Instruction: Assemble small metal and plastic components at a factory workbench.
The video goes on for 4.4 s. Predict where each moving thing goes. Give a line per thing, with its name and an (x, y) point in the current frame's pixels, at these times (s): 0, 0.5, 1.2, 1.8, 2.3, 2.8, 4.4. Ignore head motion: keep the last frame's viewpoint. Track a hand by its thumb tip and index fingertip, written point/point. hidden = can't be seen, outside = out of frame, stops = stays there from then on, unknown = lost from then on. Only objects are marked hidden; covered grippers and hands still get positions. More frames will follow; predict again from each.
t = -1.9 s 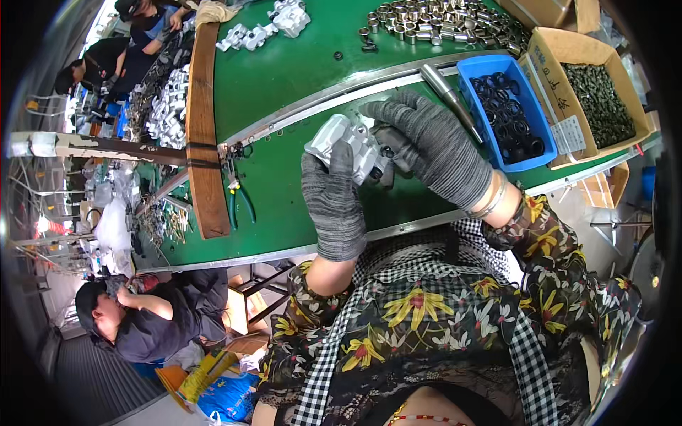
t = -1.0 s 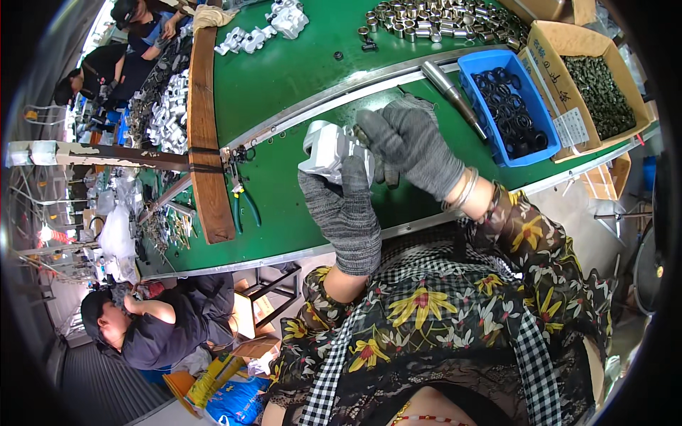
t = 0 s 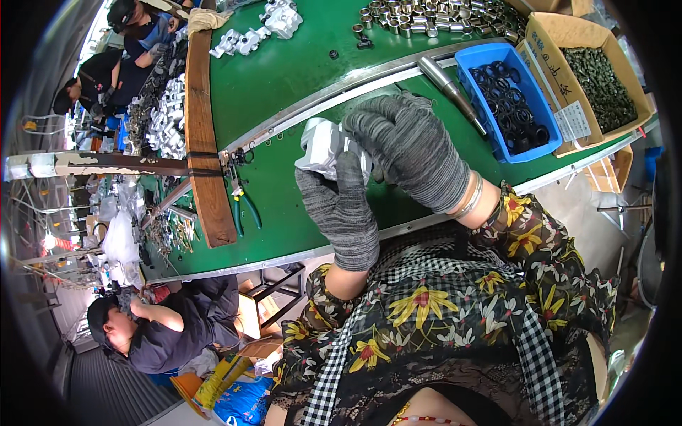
silver cast caliper body: (283, 22) (283, 22) (283, 22) (283, 22) (283, 22) (283, 22) (405, 155)
left hand: (346, 153)/(316, 139) (347, 157)/(315, 145) (349, 158)/(316, 149) (350, 154)/(316, 142) (357, 156)/(325, 138) (157, 107)/(159, 110) (402, 177)/(421, 179)
right hand: (364, 132)/(356, 119) (361, 136)/(360, 115) (369, 112)/(376, 116) (360, 123)/(380, 134) (364, 132)/(381, 127) (451, 156)/(453, 160) (434, 141)/(416, 118)

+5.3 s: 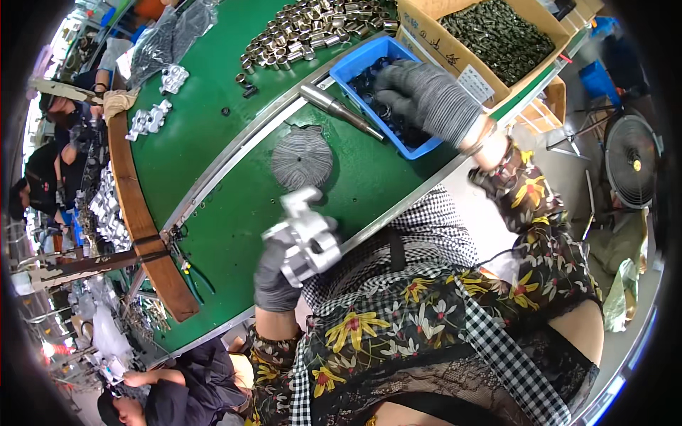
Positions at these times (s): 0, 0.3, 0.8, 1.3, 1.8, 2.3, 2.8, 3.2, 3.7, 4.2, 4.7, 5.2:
silver cast caliper body: (307, 234) (288, 216) (288, 209) (304, 174) (285, 171) (283, 171) (276, 170) (278, 168) (282, 166) (291, 164) (297, 186) (300, 196)
left hand: (282, 242)/(314, 202) (259, 223)/(281, 188) (270, 197)/(285, 174) (276, 182)/(283, 152) (281, 175)/(278, 165) (280, 176)/(279, 171) (275, 171)/(274, 168) (276, 170)/(269, 164) (280, 166)/(273, 162) (287, 169)/(273, 161) (319, 192)/(269, 172) (329, 207)/(281, 179)
right hand: (383, 108)/(380, 99) (406, 124)/(403, 110) (418, 110)/(414, 102) (325, 157)/(321, 144) (292, 187)/(279, 167) (289, 189)/(275, 170) (285, 183)/(275, 169) (287, 183)/(274, 170) (280, 179)/(282, 163) (288, 173)/(297, 153) (300, 166)/(295, 156) (306, 189)/(294, 156)

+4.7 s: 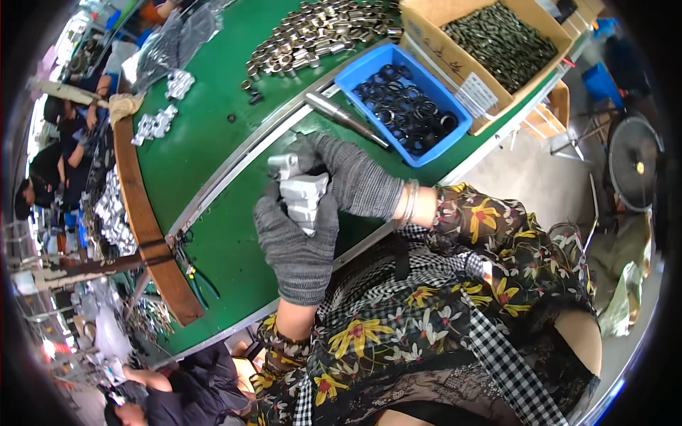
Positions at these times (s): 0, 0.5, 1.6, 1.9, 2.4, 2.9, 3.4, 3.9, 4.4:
silver cast caliper body: (302, 193) (309, 199) (275, 186) (274, 187) (277, 174) (259, 177) (256, 177) (258, 174) (281, 184)
left hand: (324, 198)/(275, 180) (333, 213)/(287, 186) (257, 179)/(297, 175) (259, 177)/(299, 177) (271, 180)/(285, 160) (277, 182)/(272, 171) (273, 169)/(268, 151) (276, 168)/(266, 146) (321, 195)/(261, 187)
right hand: (305, 173)/(300, 164) (311, 195)/(299, 164) (411, 117)/(414, 108) (410, 116)/(409, 107) (339, 155)/(331, 147) (300, 193)/(280, 167) (289, 195)/(283, 167) (286, 194)/(285, 165) (296, 179)/(302, 156)

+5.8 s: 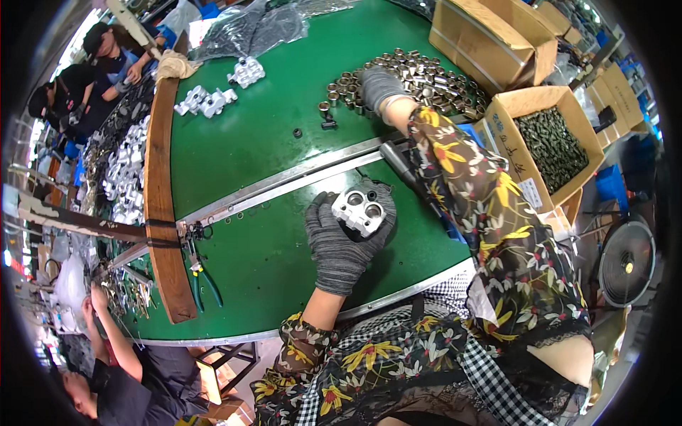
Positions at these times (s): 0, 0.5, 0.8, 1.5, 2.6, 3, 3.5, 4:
silver cast caliper body: (358, 211) (353, 207) (346, 211) (347, 207) (343, 192) (350, 202) (348, 196) (347, 189)
tapered steel punch: (397, 163) (397, 163) (397, 163) (397, 163) (377, 212) (369, 207) (362, 203) (356, 200)
left hand: (387, 227)/(340, 194) (380, 237)/(344, 192) (375, 241)/(341, 191) (369, 231)/(337, 193) (370, 211)/(345, 184) (376, 222)/(342, 184) (375, 213)/(344, 185) (363, 205)/(332, 174)
right hand: (370, 84)/(368, 81) (394, 185)/(382, 178) (384, 219)/(364, 215) (381, 203)/(374, 203) (392, 85)/(362, 127) (335, 161)/(322, 159) (343, 164)/(340, 181) (331, 117)/(326, 149)

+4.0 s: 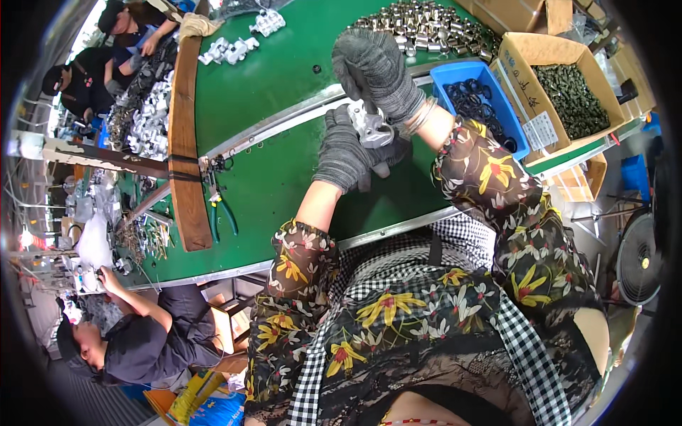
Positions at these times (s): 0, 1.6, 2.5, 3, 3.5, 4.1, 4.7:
silver cast caliper body: (371, 125) (378, 125) (361, 147) (358, 152) (368, 149) (342, 132) (334, 149)
tapered steel punch: (371, 108) hidden (422, 116) stops
left hand: (387, 140)/(356, 109) (384, 164)/(356, 112) (364, 178)/(363, 142) (367, 177)/(358, 142) (380, 173)/(366, 137) (358, 140)/(343, 130) (315, 134)/(340, 120)
right hand: (345, 31)/(342, 64) (371, 69)/(366, 74) (578, 92)/(574, 84) (558, 131)/(561, 127) (567, 135)/(565, 128) (558, 121)/(559, 114) (365, 135)/(359, 119)

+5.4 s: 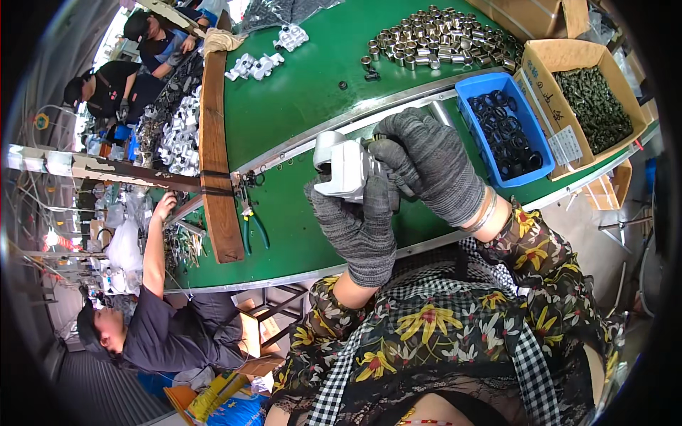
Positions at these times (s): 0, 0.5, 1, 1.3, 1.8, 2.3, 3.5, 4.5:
silver cast caliper body: (345, 167) (329, 167) (317, 164) (323, 160) (266, 116) hidden hidden hidden
silver cast caliper body: (291, 37) (291, 37) (291, 37) (291, 37) (291, 37) (291, 37) (291, 37) (395, 211)
dark olive banjo bolt: (371, 143) (355, 143) (348, 144) (354, 144) hidden hidden hidden hidden
left hand: (374, 177)/(336, 167) (352, 174)/(316, 164) (342, 171)/(309, 158) (347, 166)/(318, 150) (287, 119)/(259, 107) (183, 128)/(169, 133) (290, 43)/(276, 35) (365, 197)/(402, 192)
right hand: (384, 154)/(379, 131) (358, 154)/(369, 131) (354, 142)/(355, 171) (359, 138)/(370, 153) (386, 156)/(401, 172) (453, 223)/(464, 225) (447, 229)/(458, 228) (520, 121)/(523, 110)

